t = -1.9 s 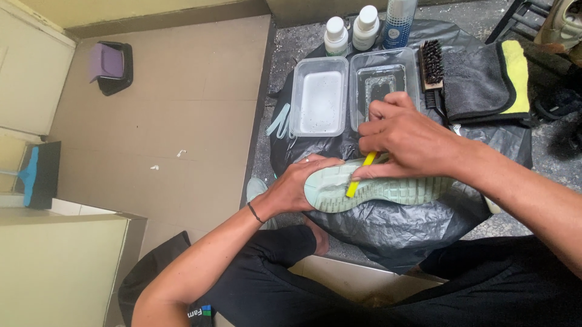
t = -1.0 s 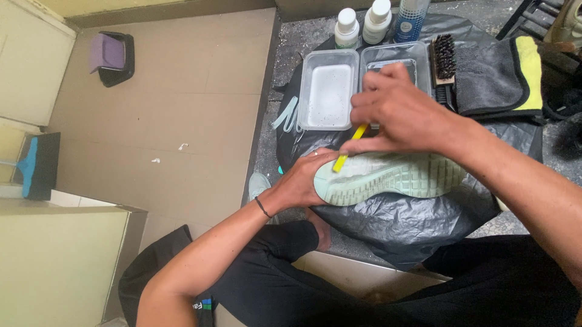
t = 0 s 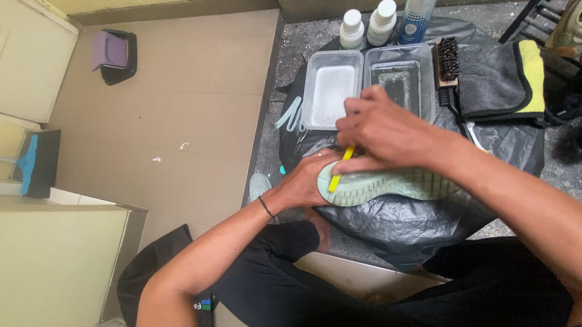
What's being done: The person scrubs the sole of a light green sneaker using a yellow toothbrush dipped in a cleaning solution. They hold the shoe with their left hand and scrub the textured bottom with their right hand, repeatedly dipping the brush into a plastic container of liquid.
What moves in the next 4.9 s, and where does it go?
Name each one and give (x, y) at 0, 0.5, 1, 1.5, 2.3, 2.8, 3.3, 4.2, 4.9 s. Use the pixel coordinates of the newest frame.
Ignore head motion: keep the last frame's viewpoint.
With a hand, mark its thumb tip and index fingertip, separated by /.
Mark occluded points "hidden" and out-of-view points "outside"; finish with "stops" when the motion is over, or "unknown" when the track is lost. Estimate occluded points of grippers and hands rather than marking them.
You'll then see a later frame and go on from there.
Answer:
yellow toothbrush: (347, 154) (348, 159) (356, 154) (370, 146) (381, 145) (393, 142) (399, 135) (385, 143) (368, 148)
right hand: (335, 177)/(361, 155) (331, 176)/(354, 160) (341, 173)/(366, 156) (351, 166)/(374, 149) (364, 165)/(387, 147) (374, 162)/(398, 144) (383, 159)/(402, 140) (369, 167)/(390, 148) (349, 168)/(372, 151)

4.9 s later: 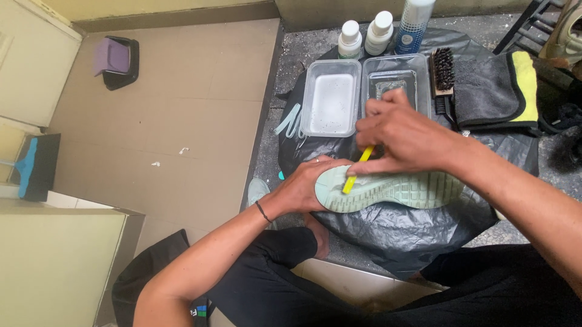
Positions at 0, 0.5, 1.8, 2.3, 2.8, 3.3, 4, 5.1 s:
light green sneaker: (387, 186) (388, 185) (392, 169) (392, 172) (388, 169) stops
yellow toothbrush: (366, 154) (364, 146) (380, 195) (416, 186) (379, 194) (406, 183) (380, 192) (410, 179)
left hand: (344, 209)/(351, 164) (343, 210)/(349, 166) (352, 213)/(350, 165) stops
right hand: (347, 174)/(371, 157) (344, 163)/(370, 149) (359, 189)/(379, 199) (394, 180)/(418, 191) (356, 192)/(381, 198) (382, 180)/(410, 189) (356, 190)/(382, 198) (386, 177)/(413, 185)

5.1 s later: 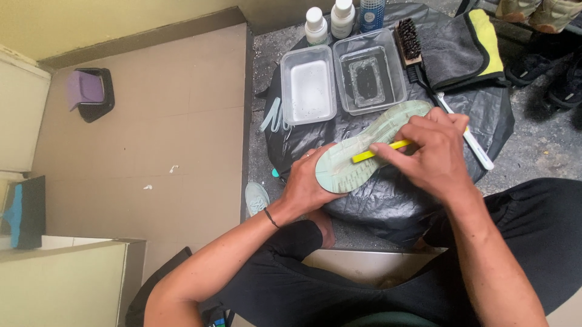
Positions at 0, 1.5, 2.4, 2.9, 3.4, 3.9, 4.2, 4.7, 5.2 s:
yellow toothbrush: (396, 145) (317, 80) (370, 51) (377, 77) (394, 80) (404, 152) (406, 152) (386, 168) (394, 160)
right hand: (373, 149)/(400, 151) (323, 76)/(324, 77) (379, 46)/(381, 47) (385, 74)/(383, 73) (401, 82)/(402, 77) (380, 154)/(402, 154) (382, 152)/(403, 156) (366, 168)/(384, 171) (370, 159)/(392, 164)

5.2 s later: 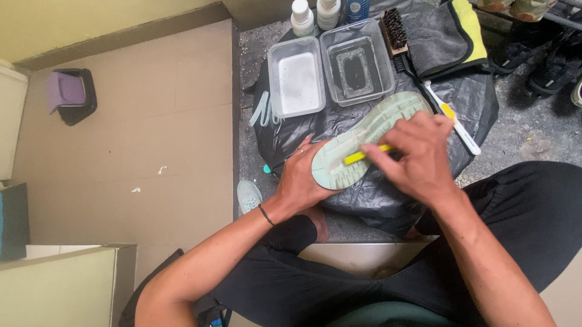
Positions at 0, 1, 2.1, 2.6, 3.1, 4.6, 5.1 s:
yellow toothbrush: (384, 148) (367, 162) (382, 140) (338, 131) (329, 142) (331, 149) (332, 146)
left hand: (347, 186)/(333, 142) (349, 185)/(334, 142) (347, 184)/(330, 141) (342, 183)/(332, 146) (334, 177)/(328, 150) (337, 177)/(325, 157) (334, 177)/(326, 155)
right hand: (361, 147)/(382, 152) (347, 159)/(364, 165) (361, 139)/(382, 143) (320, 158)/(337, 146) (314, 178)/(328, 158) (318, 187)/(328, 171) (317, 187)/(329, 169)

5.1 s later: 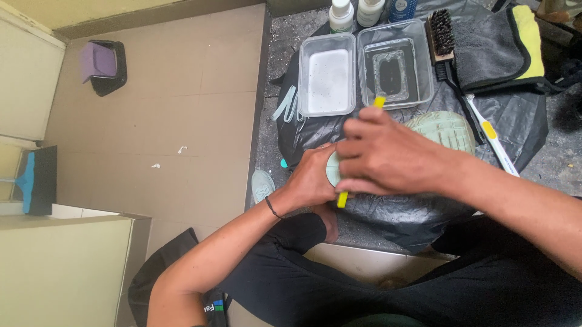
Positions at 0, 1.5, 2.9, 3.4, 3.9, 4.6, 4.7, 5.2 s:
light green sneaker: (402, 147) (391, 162) (396, 158) (393, 149) stops
yellow toothbrush: (359, 154) (362, 147) (378, 156) (412, 158) (426, 152) (425, 155) (398, 168) (428, 152)
left hand: (355, 185)/(350, 160) (360, 194)/(356, 155) (361, 197)/(359, 149) (359, 199)/(353, 146) (363, 199)/(354, 149) (363, 196)/(357, 147) stops
right hand: (338, 196)/(352, 177) (342, 174)/(360, 155) (355, 174)/(371, 160) (385, 164)/(406, 161) (402, 152)/(423, 156) (394, 155)/(415, 161) (369, 171)/(394, 174) (399, 149)/(424, 159)

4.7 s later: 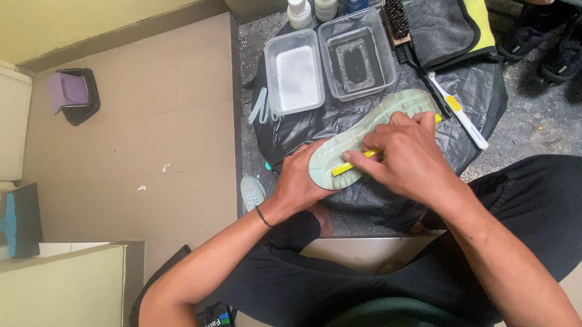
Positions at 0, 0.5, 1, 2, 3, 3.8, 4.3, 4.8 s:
light green sneaker: (366, 135) (365, 134) (363, 134) (369, 154) (380, 140) (381, 138) (379, 141) (381, 134)
yellow toothbrush: (371, 153) (397, 134) (382, 139) (347, 123) (370, 154) (364, 171) (367, 184) (356, 157)
left hand: (341, 186)/(331, 140) (342, 187)/(329, 137) (342, 187)/(329, 141) (341, 189)/(332, 143) (357, 197)/(336, 137) (367, 189)/(337, 147) stops
right hand: (344, 160)/(368, 160) (368, 136)/(394, 141) (362, 140)/(382, 143) (333, 153)/(345, 136) (375, 171)/(359, 146) (372, 196)/(358, 168) (377, 214)/(360, 184) (365, 184)/(352, 158)

